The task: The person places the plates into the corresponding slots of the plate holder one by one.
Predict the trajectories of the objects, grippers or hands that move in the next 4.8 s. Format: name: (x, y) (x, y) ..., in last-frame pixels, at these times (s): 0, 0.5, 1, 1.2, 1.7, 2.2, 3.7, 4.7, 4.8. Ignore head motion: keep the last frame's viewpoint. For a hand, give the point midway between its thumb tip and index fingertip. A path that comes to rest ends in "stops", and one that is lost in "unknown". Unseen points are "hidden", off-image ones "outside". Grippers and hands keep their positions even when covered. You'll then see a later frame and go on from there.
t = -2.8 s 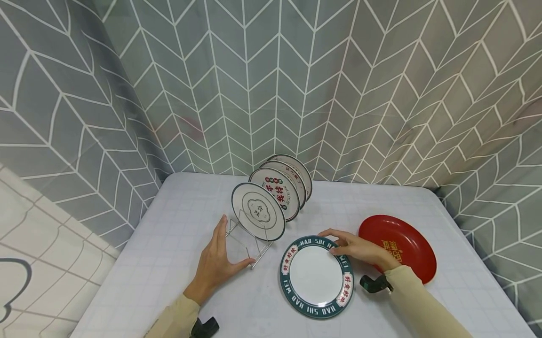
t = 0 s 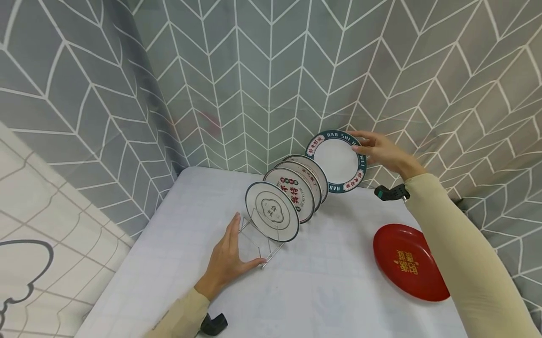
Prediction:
white plate with green lettered rim: (336, 161) (324, 165) (311, 157) (311, 154) (312, 155) (316, 156) (325, 158) stops
red plate with gold characters: (409, 262) (409, 262) (409, 262) (409, 262) (409, 262) (409, 262) hidden (397, 227) (397, 222)
right hand: (349, 139) (329, 150) (315, 158) (316, 157) (320, 183) (328, 172) unknown

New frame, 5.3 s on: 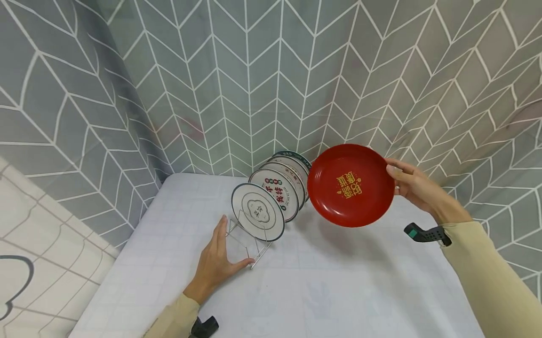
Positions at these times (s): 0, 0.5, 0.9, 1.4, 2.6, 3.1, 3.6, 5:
white plate with green lettered rim: (294, 156) (294, 156) (294, 156) (294, 156) (294, 156) (294, 156) (294, 156) (306, 157)
red plate with gold characters: (351, 185) (329, 172) (308, 169) (283, 185) (271, 187) stops
left hand: (237, 243) (237, 243) (237, 243) (237, 242) (238, 242) (238, 242) (238, 242) (237, 227)
right hand: (382, 167) (357, 149) (328, 143) (294, 159) (269, 186) (286, 180) (296, 197) (250, 238)

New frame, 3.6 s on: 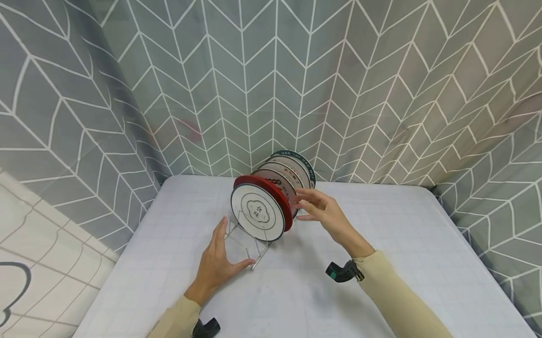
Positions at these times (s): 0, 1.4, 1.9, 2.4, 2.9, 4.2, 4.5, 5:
white plate with green lettered rim: (296, 157) (302, 155) (303, 155) (304, 154) (298, 154) (288, 155) (284, 157) (284, 158)
red plate with gold characters: (272, 189) (273, 189) (273, 188) (273, 188) (271, 188) (278, 195) stops
wire plate rack with white plates: (263, 216) (263, 213) (263, 214) (263, 213) (262, 215) (274, 221) stops
left hand: (238, 243) (236, 228) (235, 228) (236, 227) (238, 230) (270, 248) (272, 251) (272, 254)
right hand: (295, 197) (250, 239) (250, 237) (250, 237) (253, 238) (283, 249) (286, 250) (288, 254)

